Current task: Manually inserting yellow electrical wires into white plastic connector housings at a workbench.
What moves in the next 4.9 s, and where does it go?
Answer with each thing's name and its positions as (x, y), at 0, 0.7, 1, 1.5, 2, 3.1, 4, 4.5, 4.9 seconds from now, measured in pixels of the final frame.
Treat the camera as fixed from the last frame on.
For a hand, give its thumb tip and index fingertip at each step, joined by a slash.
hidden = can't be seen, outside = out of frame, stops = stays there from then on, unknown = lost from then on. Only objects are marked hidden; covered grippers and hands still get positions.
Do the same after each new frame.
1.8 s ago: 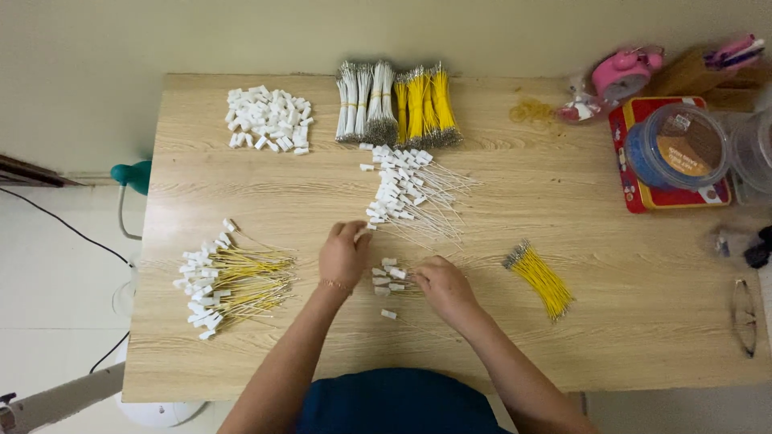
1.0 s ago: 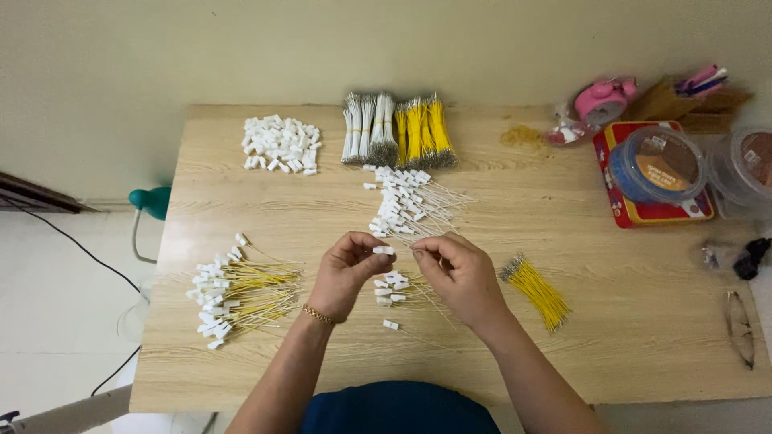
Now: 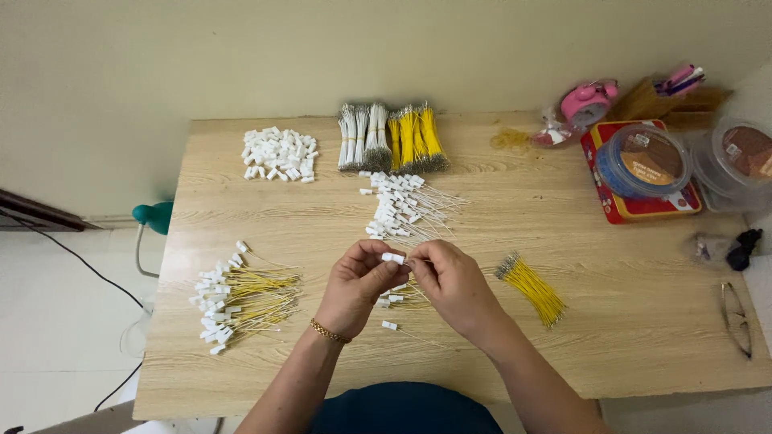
small bunch of yellow wires: hidden hidden hidden (503, 271) (523, 264) (557, 254) (426, 266) (424, 278) (419, 274)
white connector with wire: (393, 258) (396, 277) hidden hidden hidden hidden hidden hidden hidden
white connector with wire: hidden hidden hidden (377, 227) (358, 220) (352, 245) (391, 266) (386, 268) (383, 272)
left hand: (391, 264)/(384, 252) (401, 284)/(394, 269) (376, 234)/(379, 215) (373, 233)/(379, 224) (353, 224)/(360, 213) (352, 254)/(352, 241) (392, 272)/(393, 266) (374, 265)/(381, 257) (370, 258)/(383, 262)
right hand: (414, 265)/(410, 264) (414, 280)/(416, 282) (423, 274)/(422, 277) (511, 275)/(518, 266) (530, 263)/(533, 261) (550, 256)/(549, 255) (404, 277)/(403, 275) (414, 285)/(411, 276) (412, 279)/(412, 274)

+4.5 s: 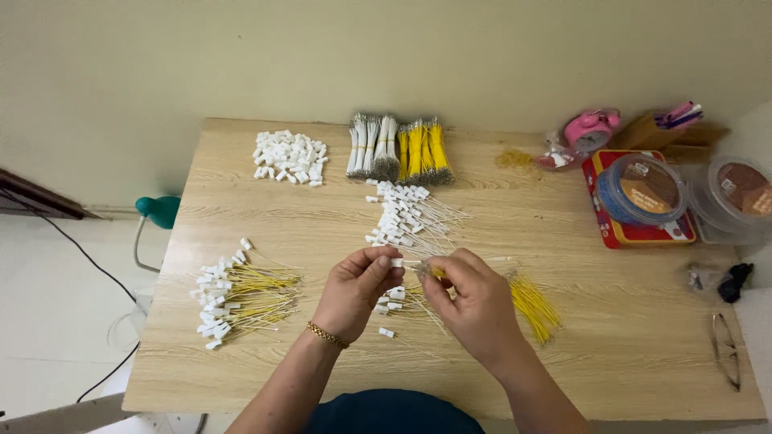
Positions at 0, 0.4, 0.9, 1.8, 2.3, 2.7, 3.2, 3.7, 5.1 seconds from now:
small bunch of yellow wires: (437, 271) (432, 268) (430, 265) (418, 273) (413, 284) (435, 253) (440, 241) (436, 261) (419, 267)
white connector with wire: (397, 263) (393, 267) (392, 268) (400, 278) (399, 292) hidden hidden hidden hidden
white connector with wire: hidden hidden hidden hidden (382, 235) (382, 230) (388, 238) (399, 265) (405, 273)
left hand: (385, 259)/(393, 251) (382, 252)/(393, 257) (377, 250)/(393, 260) (391, 264)/(395, 275) (383, 249)/(380, 244) (383, 239)/(380, 228) (393, 245)/(394, 236) (389, 268)/(396, 254) (395, 265)/(400, 266)
right hand: (427, 278)/(424, 269) (424, 273)/(425, 268) (423, 274)/(423, 268) (411, 283)/(415, 280) (417, 293)/(418, 294) (428, 254)/(428, 253) (421, 254)/(421, 247) (419, 273)/(419, 271) (413, 277)/(418, 275)

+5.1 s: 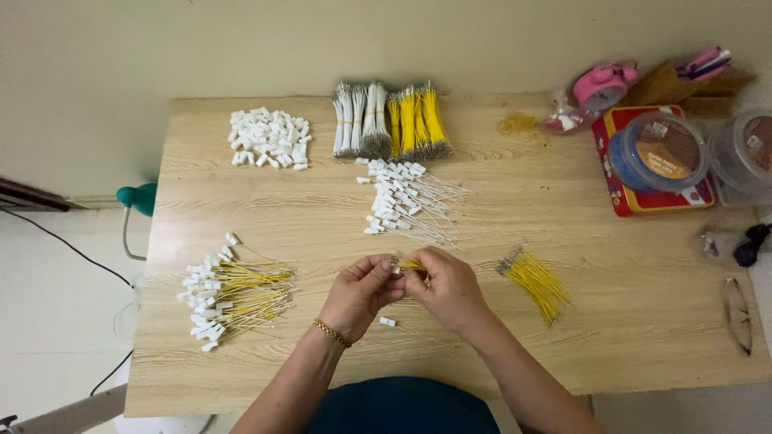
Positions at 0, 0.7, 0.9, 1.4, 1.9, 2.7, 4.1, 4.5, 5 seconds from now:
small bunch of yellow wires: (411, 264) (420, 250) (429, 238) (432, 241) (424, 262) (414, 264) (430, 231) (433, 240) (429, 261)
white connector with wire: hidden (371, 227) (371, 230) (380, 243) (390, 258) (391, 267) hidden hidden hidden
white connector with wire: hidden hidden hidden hidden hidden hidden (382, 230) (395, 237) (393, 260)
left hand: (386, 262)/(392, 261) (372, 236)/(367, 226) (372, 238)/(366, 229) (392, 254)/(384, 235) (388, 260)/(392, 252) (379, 261)/(384, 257) (383, 236)/(383, 227) (388, 240)/(392, 231) (380, 259)/(389, 249)
right hand: (405, 275)/(410, 272) (425, 265)/(415, 263) (427, 245)/(426, 248) (415, 258)/(414, 249) (407, 270)/(404, 269) (412, 282)/(404, 275) (428, 237)/(423, 237) (416, 250)/(413, 247) (417, 272)/(417, 268)

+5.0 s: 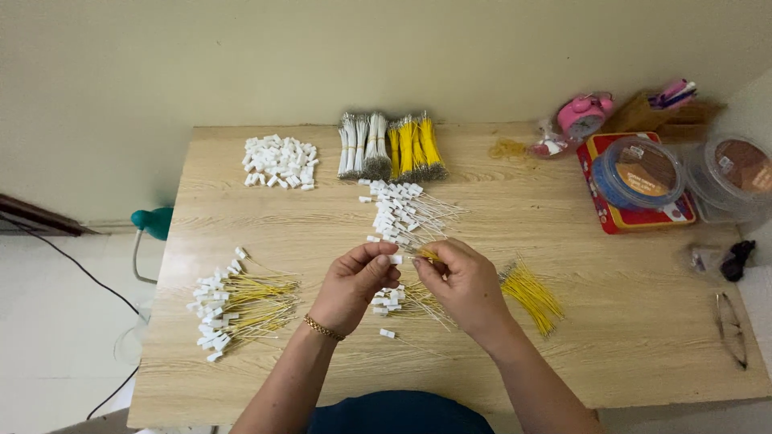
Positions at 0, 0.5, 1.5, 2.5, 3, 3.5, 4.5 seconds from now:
small bunch of yellow wires: (428, 256) (426, 257) (411, 278) (415, 256) (421, 260) (423, 253) (424, 260)
white connector with wire: (396, 259) (401, 263) (401, 289) hidden hidden hidden hidden
white connector with wire: (373, 239) (373, 239) (373, 239) (390, 254) (393, 258) (396, 268) (391, 263)
left hand: (384, 257)/(393, 250) (388, 257)/(396, 252) (375, 253)/(374, 241) (389, 253)/(391, 249) (389, 258)/(393, 258) (393, 257)/(394, 260) (381, 254)/(387, 254)
right hand: (418, 265)/(418, 262) (416, 268)/(415, 266) (419, 283)/(421, 289) (409, 269)/(405, 263) (409, 267)/(409, 265) (407, 260)/(407, 259) (413, 272)/(413, 273)

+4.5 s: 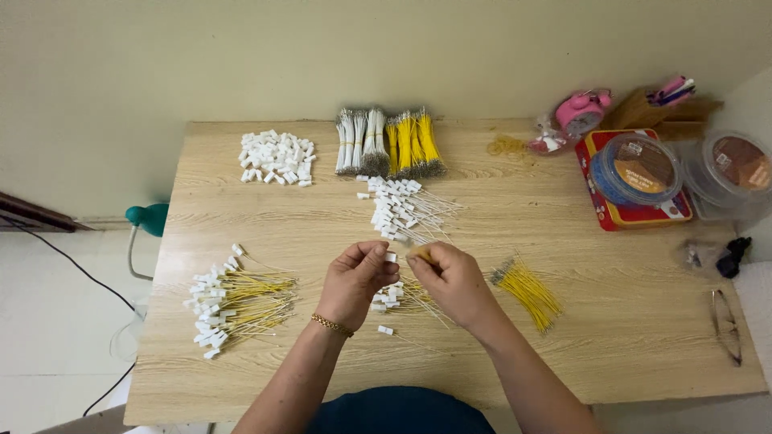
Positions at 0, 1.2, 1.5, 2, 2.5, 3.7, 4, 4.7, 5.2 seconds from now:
small bunch of yellow wires: (423, 254) (414, 277) (427, 249) (446, 233) (416, 251) (427, 258) (426, 256) (413, 257) (442, 238)
white connector with wire: (391, 257) (399, 283) hidden hidden hidden hidden hidden hidden hidden
white connector with wire: hidden hidden (399, 220) (398, 220) (395, 249) (391, 256) (395, 259) (395, 259) hidden
left hand: (380, 248)/(386, 248) (381, 246)/(379, 239) (399, 240)/(402, 231) (404, 227)/(401, 216) (393, 250)/(395, 248) (382, 255)/(380, 236) (384, 256)/(381, 239) (388, 257)/(385, 247) (389, 247)/(387, 239)
right hand: (412, 266)/(413, 267) (412, 280)/(418, 285) (428, 254)/(424, 255) (433, 239)/(433, 236) (408, 259)/(407, 263) (413, 264)/(411, 259) (417, 265)/(411, 259) (409, 265)/(408, 267) (437, 241)/(439, 238)

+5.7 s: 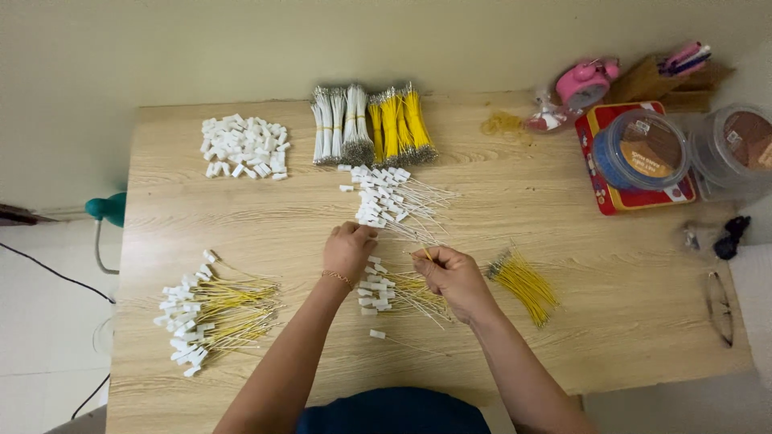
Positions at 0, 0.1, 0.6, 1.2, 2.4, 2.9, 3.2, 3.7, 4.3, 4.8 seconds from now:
small bunch of yellow wires: (428, 254) (427, 251) (411, 280) (416, 288) (411, 290) (405, 286) (448, 254) (436, 259) (421, 291) (419, 305)
white connector with wire: hidden (363, 237) (372, 273) (371, 281) (384, 290) (385, 301) hidden hidden hidden hidden
white connector with wire: hidden hidden hidden hidden (359, 232) (359, 232) (359, 232) (362, 241) (375, 280) (386, 295)
left hand: (374, 244)/(373, 236) (371, 242)/(370, 233) (366, 276)/(370, 270) (363, 287)/(364, 271) (373, 287)/(378, 276) (381, 295)/(382, 288) (361, 255)/(362, 247) (363, 252)/(356, 241) (367, 285)/(369, 268) (373, 294)/(377, 280)
right hand: (413, 260)/(415, 259) (412, 259)/(412, 257) (392, 291)/(392, 279) (394, 301)/(393, 289) (399, 300)/(398, 296) (408, 291)/(407, 293) (446, 255)/(446, 247) (418, 265)/(415, 259) (403, 295)/(400, 285) (403, 312)/(400, 302)

